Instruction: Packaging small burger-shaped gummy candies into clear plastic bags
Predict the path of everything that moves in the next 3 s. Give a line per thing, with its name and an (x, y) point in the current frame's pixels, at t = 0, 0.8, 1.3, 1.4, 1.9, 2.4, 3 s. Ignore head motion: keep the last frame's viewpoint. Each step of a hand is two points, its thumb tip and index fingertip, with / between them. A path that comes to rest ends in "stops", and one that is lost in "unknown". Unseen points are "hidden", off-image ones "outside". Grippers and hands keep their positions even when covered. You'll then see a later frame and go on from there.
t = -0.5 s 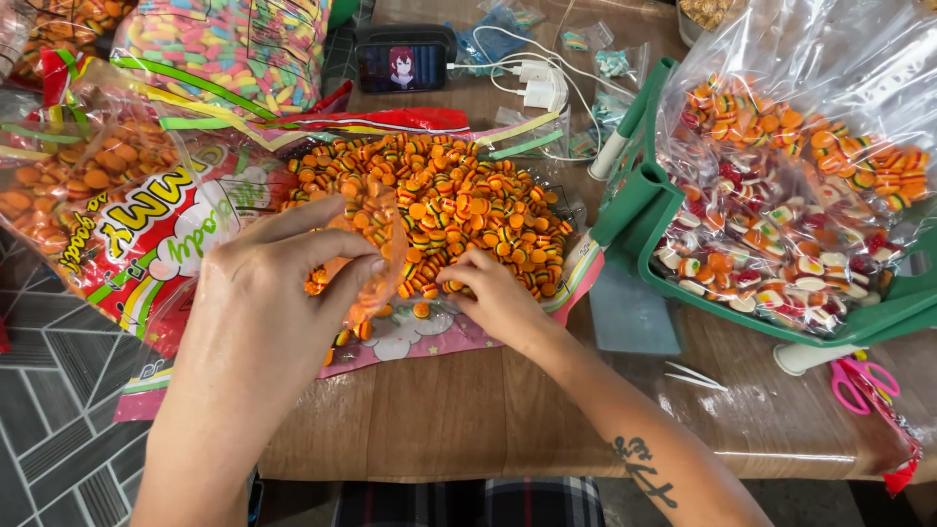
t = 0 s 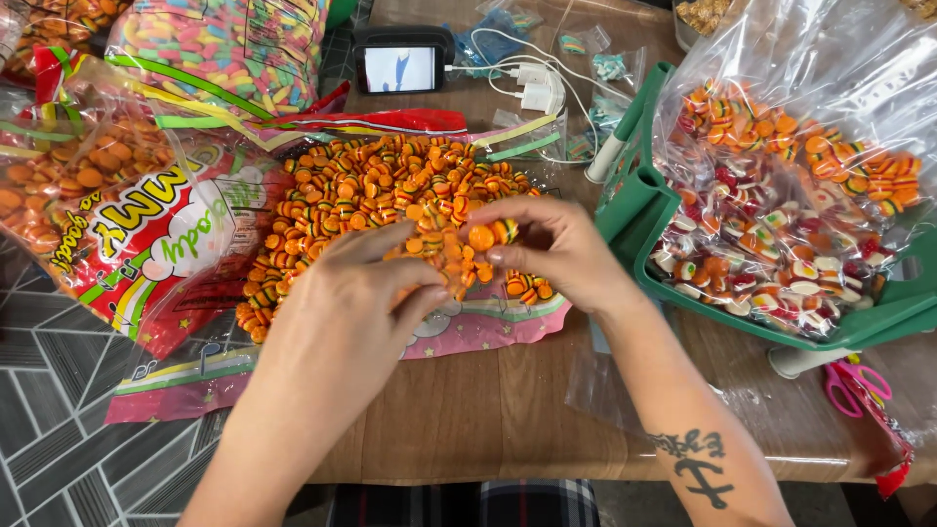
small clear plastic bag: (436, 259) (414, 254) (417, 281) (415, 280) (424, 296) (390, 269) (392, 271)
handful of burger gummies: (490, 234) (404, 302) (416, 356) (419, 357) (423, 370) (372, 315) (378, 318)
left hand: (440, 294)/(440, 288) (414, 249)/(414, 235) (393, 205)/(405, 178) (384, 202)/(398, 177) (393, 203)/(403, 182) (392, 273)/(397, 261) (380, 279)/(382, 267)
right hand: (482, 257)/(469, 222) (508, 235)/(487, 214) (426, 381)/(407, 358) (430, 380)/(408, 355) (443, 380)/(422, 366) (463, 313)/(454, 281) (451, 228)/(433, 213)

